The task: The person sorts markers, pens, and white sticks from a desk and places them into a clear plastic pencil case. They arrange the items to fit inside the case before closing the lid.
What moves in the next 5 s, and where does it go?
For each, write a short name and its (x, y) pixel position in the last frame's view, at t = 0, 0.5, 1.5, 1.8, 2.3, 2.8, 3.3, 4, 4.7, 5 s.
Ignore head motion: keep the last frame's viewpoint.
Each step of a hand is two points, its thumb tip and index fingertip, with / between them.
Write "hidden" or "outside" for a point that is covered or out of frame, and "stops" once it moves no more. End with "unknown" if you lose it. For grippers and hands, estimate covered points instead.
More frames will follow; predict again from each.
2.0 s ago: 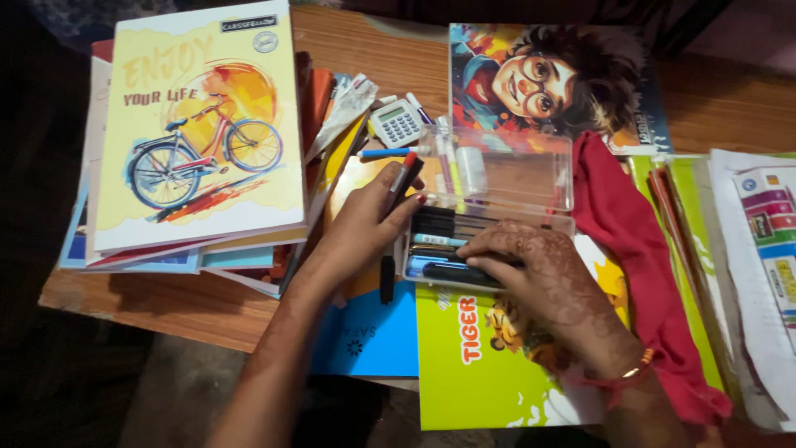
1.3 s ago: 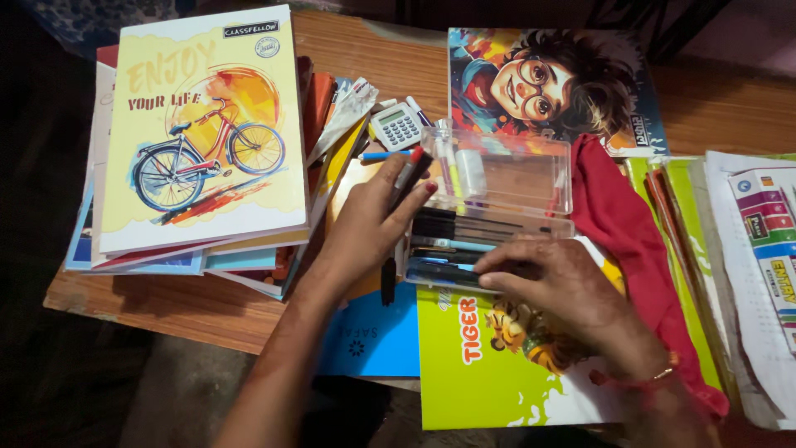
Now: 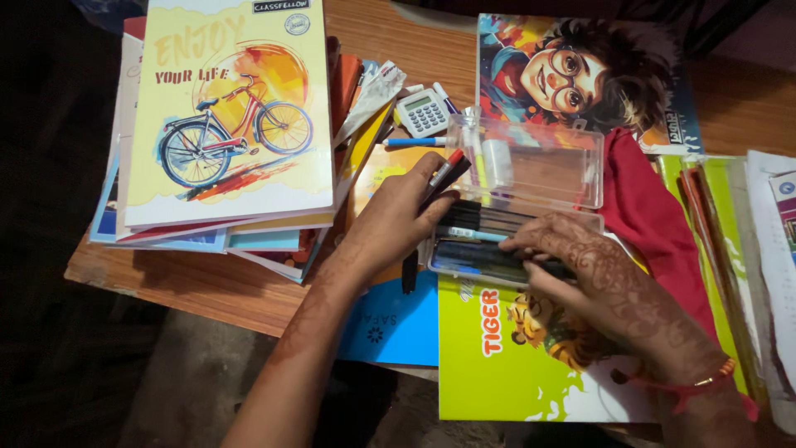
grey pen with red ends: (443, 178) (444, 177) (445, 174) (492, 202) (446, 182) (434, 188) (511, 222) (441, 166) (505, 202) (526, 217)
black marker with blue cap: (454, 174) (455, 173) (449, 171) (456, 172) (467, 172) (463, 178) (518, 203) (515, 191) (504, 194) (504, 194)
left hand: (453, 198)/(444, 172) (455, 199)/(445, 170) (461, 195)/(447, 170) (503, 218)/(481, 191) (465, 205)/(449, 184) (459, 229)/(456, 192) (484, 227)/(494, 200) (437, 179)/(449, 143) (492, 231)/(492, 190) (501, 232)/(527, 195)
right hand: (525, 279)/(512, 251) (511, 280)/(508, 251) (534, 245)/(531, 217) (556, 222)/(553, 188) (532, 244)/(532, 216) (536, 250)/(521, 222) (533, 236)/(531, 199) (560, 232)/(560, 209) (561, 223)/(559, 205) (566, 219)/(561, 200)

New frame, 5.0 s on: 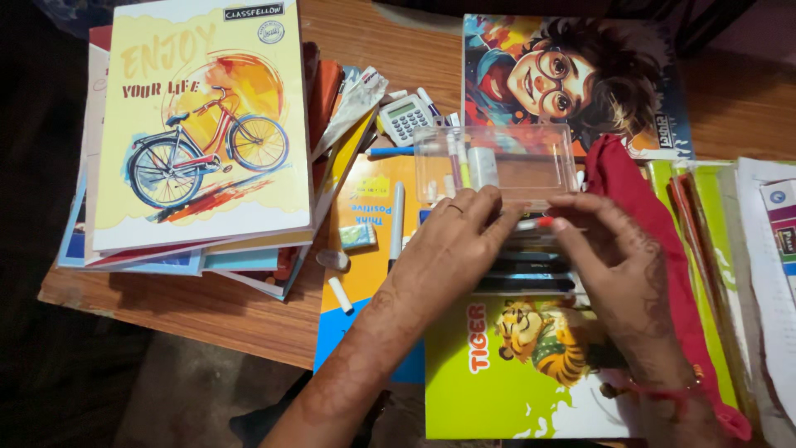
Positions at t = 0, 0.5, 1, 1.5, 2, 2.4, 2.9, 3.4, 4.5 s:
grey pen with red ends: (516, 225) (494, 237) (494, 237) (494, 237) (494, 237) (494, 237) (494, 237) (494, 237) hidden
black marker with blue cap: (479, 218) (479, 218) (481, 221) (499, 221) stops
grey marker with black cap: (397, 230) (397, 230) (397, 230) (397, 230) (397, 230) (392, 224) (420, 193) (373, 152) (503, 233)
left hand: (490, 241)/(516, 203) (405, 178)/(407, 166) (442, 235)/(435, 210) (446, 221)/(433, 213) (423, 196)/(422, 193) (394, 254)/(375, 249) (407, 237)/(407, 222) (368, 199)/(359, 184) (434, 186)/(431, 173)
right hand: (557, 227)/(552, 207) (542, 244)/(541, 224) (538, 246)/(543, 229) (542, 241)/(544, 224) (548, 235)/(559, 224) (551, 227)/(561, 215) (565, 219)/(572, 211) stops

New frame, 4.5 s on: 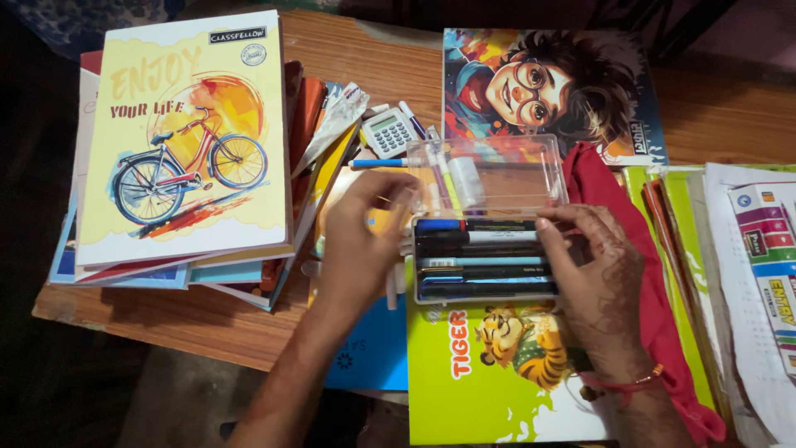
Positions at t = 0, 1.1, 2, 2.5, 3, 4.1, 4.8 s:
clear plastic pencil case: (488, 219) (489, 219) (508, 219) (513, 213) (513, 214) (504, 218) (513, 216)
blue sketch pen with white cap: (381, 163) (392, 177) (412, 161) (430, 160) (416, 140) (430, 103) (382, 194)
magenta sketch pen with white cap: (440, 183) (440, 183) hidden hidden hidden hidden (433, 232)
purple sketch pen with white cap: (417, 126) (417, 126) (417, 126) (417, 126) hidden hidden (434, 184)
left hand: (414, 196)/(412, 182) (376, 209)/(374, 178) (442, 168)/(420, 165) (457, 180)/(432, 172) (430, 137)/(421, 153) (436, 115)/(419, 119) (412, 172)/(403, 159)
right hand: (543, 227)/(548, 214) (540, 235)/(555, 211) (530, 236)/(556, 215) (527, 237)/(557, 209) (525, 239)/(553, 213) (522, 237)/(550, 213) (524, 231)/(556, 207)

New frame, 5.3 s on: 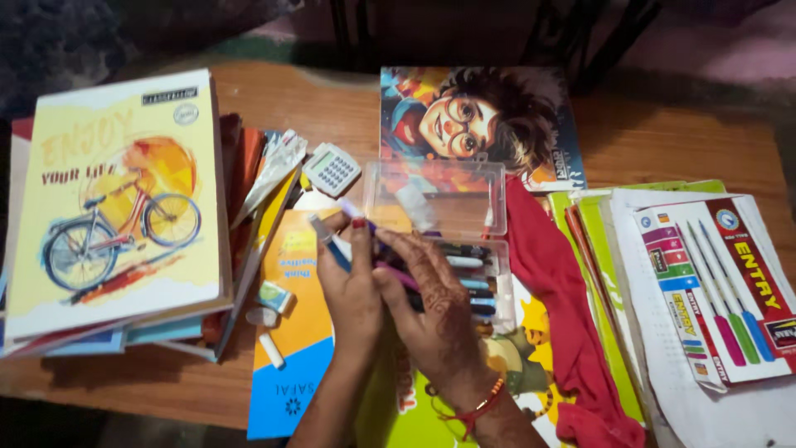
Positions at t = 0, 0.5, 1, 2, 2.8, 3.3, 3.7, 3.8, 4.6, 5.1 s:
blue sketch pen with white cap: (337, 253) (354, 244) (377, 255) (378, 261) hidden hidden hidden hidden (409, 340) (409, 340)
yellow-green sketch pen with white cap: hidden (391, 283) (403, 256) (401, 253) (418, 281) (414, 289) (412, 286) (411, 285) (424, 323) (424, 323)
magenta sketch pen with white cap: (396, 275) (393, 272) (399, 244) (405, 246) (418, 271) (424, 273) (412, 277) (411, 276) (425, 306) (425, 306)
purple sketch pen with white cap: (377, 233) (374, 228) (386, 229) (381, 225) hidden hidden (414, 267) (413, 266) (426, 270) (426, 270)
left hand: (360, 224)/(356, 213) (355, 218)/(351, 208) (366, 222)/(368, 207) (392, 239)/(410, 235) (389, 274)/(396, 245) (381, 283)/(390, 267) (390, 286)/(391, 270) (388, 281)/(389, 268) (363, 247)/(346, 200) (335, 249)/(352, 211)
right hand: (378, 275)/(382, 230) (390, 300)/(387, 235) (406, 272)/(406, 236) (413, 271)/(403, 234) (441, 288)/(429, 262) (440, 289)/(432, 268) (440, 288)/(429, 270) (439, 289)/(429, 270) (483, 240)/(512, 199) (493, 235)/(515, 205)

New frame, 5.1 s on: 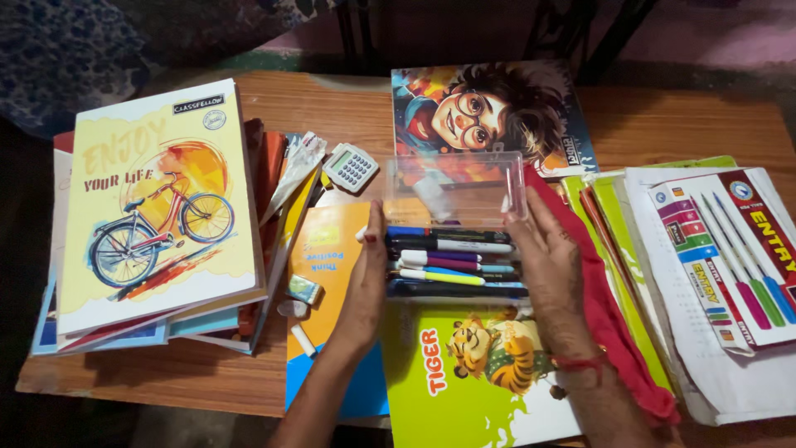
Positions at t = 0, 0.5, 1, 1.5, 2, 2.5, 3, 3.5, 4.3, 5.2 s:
clear plastic pencil case: (456, 227) (467, 250) (448, 248) stops
eraser in green and blue sleeve: (303, 289) (303, 289) (303, 289) hidden hidden hidden (320, 246) (322, 244) (328, 246) (350, 249)
left hand: (364, 236)/(373, 205) (409, 280)/(390, 227) (336, 254)/(336, 219) (305, 257)/(298, 223) (324, 298)/(302, 247) (320, 298)/(302, 247) (318, 255)/(282, 224) (318, 253)/(301, 228) (322, 253)/(311, 231) (359, 249)/(354, 228)
right hand: (509, 219)/(528, 191) (523, 244)/(540, 204) (491, 229)/(513, 189) (330, 273)/(323, 229) (318, 305)/(289, 265) (318, 296)/(297, 268) (323, 273)/(305, 237) (365, 286)/(361, 246) (361, 266)/(354, 248) (405, 247)/(413, 218)

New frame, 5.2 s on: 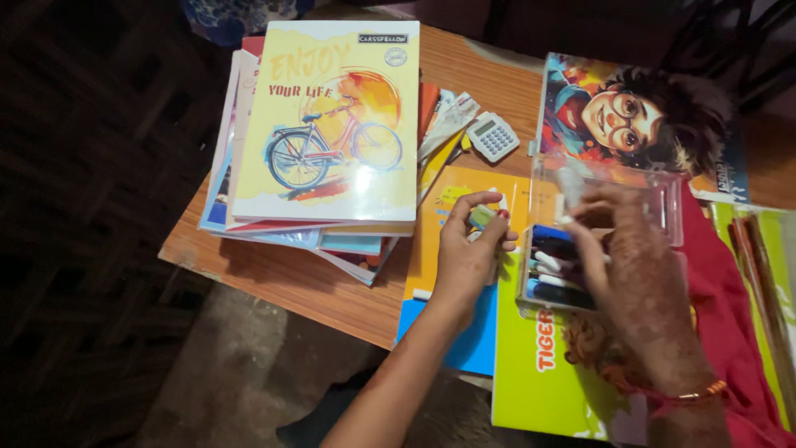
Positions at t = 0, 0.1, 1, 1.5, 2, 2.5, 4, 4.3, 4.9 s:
clear plastic pencil case: (602, 239) (602, 239) (601, 242) (581, 227) (552, 182) (588, 209) (549, 181) (553, 177) (597, 244)
red sketch pen with white cap: (644, 224) (644, 224) (644, 224) (642, 235) (640, 246) (765, 224) (630, 268) (645, 261) (612, 264)
eraser in green and blue sleeve: (484, 219) (491, 220) (508, 234) (471, 218) (448, 204) (477, 209) (454, 205) (455, 202) (494, 225)
left hand: (505, 220)/(500, 200) (512, 219)/(510, 208) (536, 218)/(516, 227) (500, 202)/(486, 219) (472, 181)/(463, 202) (507, 195)/(498, 206) (478, 182)/(466, 196) (479, 183)/(469, 195) (524, 219)/(511, 227)
right hand: (571, 229)/(591, 203) (562, 245)/(576, 216) (664, 257)/(695, 228) (694, 238)/(673, 222) (615, 251)/(631, 228) (746, 234)/(757, 211) (588, 263)/(602, 245) (612, 255)/(623, 243) (596, 270)/(581, 246)

